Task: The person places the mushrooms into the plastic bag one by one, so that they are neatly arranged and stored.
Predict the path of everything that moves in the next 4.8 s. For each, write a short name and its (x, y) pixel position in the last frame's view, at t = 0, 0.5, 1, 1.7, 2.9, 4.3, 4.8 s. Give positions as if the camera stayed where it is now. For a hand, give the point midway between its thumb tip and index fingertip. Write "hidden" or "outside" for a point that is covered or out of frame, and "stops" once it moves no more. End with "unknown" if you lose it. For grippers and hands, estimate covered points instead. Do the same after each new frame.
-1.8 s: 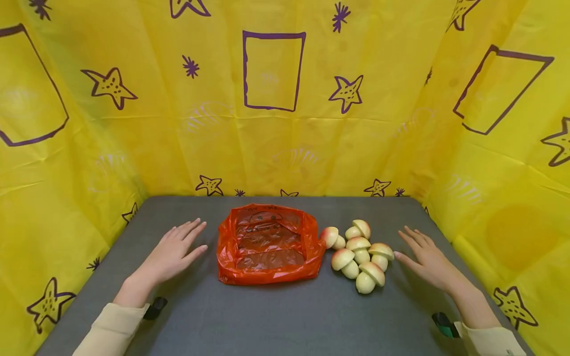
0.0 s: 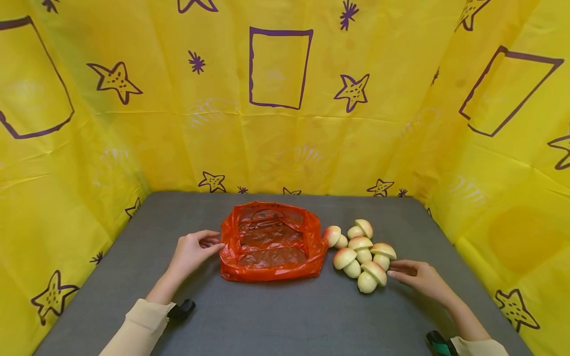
cream toy mushroom with reddish cap: (382, 255) (382, 255) (381, 252) (381, 250) (384, 250) (386, 241) (378, 237)
right hand: (389, 270) (387, 268) (384, 264) (381, 263) (386, 260) (388, 252) (382, 247)

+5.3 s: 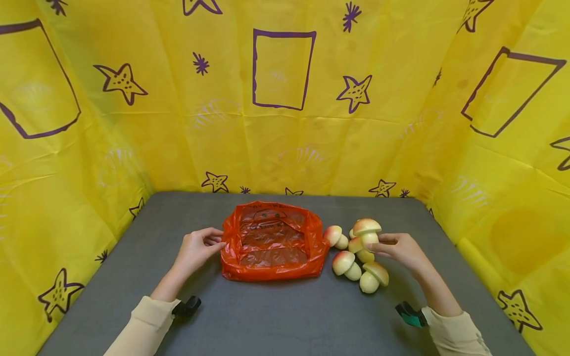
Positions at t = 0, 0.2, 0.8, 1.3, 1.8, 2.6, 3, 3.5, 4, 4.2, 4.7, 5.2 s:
cream toy mushroom with reddish cap: (368, 232) (362, 230) (345, 226) (330, 223) (317, 220) (297, 218) (288, 216) (278, 213) (269, 213) (267, 214) (258, 217) (255, 222)
right hand: (371, 242) (365, 240) (346, 234) (332, 231) (317, 229) (296, 228) (288, 227) (278, 226) (267, 223) (265, 222) (256, 225) (254, 228)

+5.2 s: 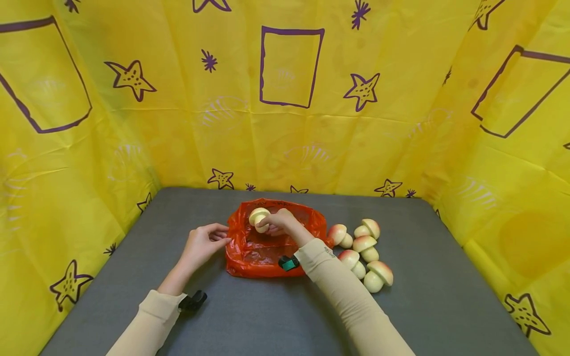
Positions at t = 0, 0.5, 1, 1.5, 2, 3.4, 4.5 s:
right hand: (258, 225) (257, 228) (254, 231) (257, 233) (262, 222) (329, 210) (373, 232)

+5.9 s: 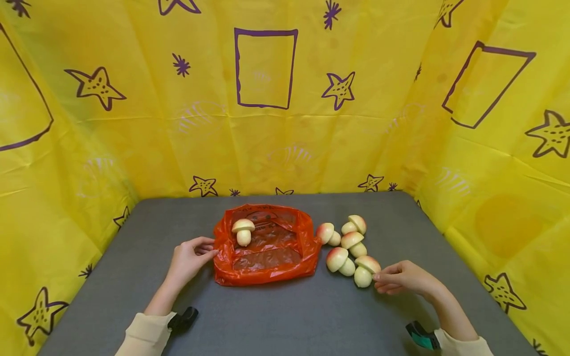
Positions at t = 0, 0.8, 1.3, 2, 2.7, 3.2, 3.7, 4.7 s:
cream toy mushroom with reddish cap: (366, 271) (369, 270) (367, 269) (367, 270) (369, 268) (371, 264) (371, 255) (357, 236)
right hand: (373, 281) (376, 275) (369, 276) (368, 278) (370, 276) (371, 270) (372, 261) (358, 239)

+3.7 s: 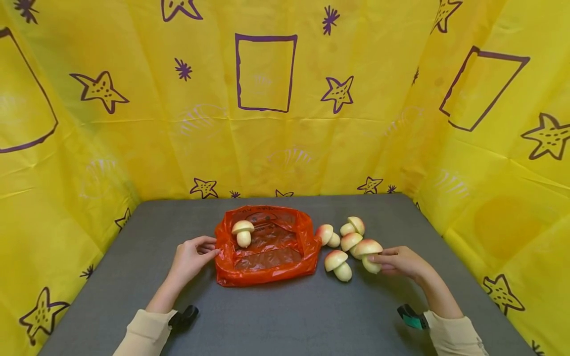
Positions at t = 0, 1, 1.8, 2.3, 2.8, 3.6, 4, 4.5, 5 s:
cream toy mushroom with reddish cap: (370, 255) (355, 236) (319, 216) (297, 210) (275, 209) (266, 216) (267, 221) (268, 227) (265, 229)
right hand: (371, 262) (356, 240) (319, 221) (296, 215) (274, 214) (265, 218) (265, 224) (264, 229) (262, 232)

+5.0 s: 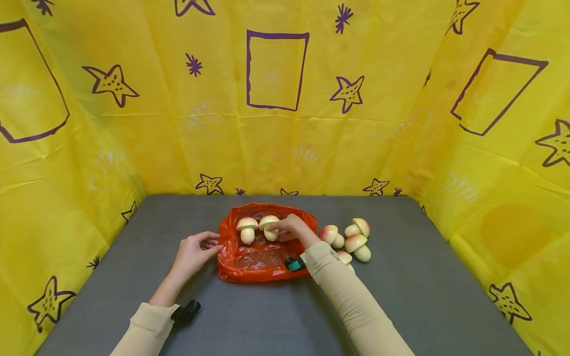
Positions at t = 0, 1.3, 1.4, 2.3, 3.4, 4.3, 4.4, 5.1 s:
right hand: (267, 230) (271, 233) (272, 233) (286, 215) (336, 225) (351, 242) (353, 247) (346, 270)

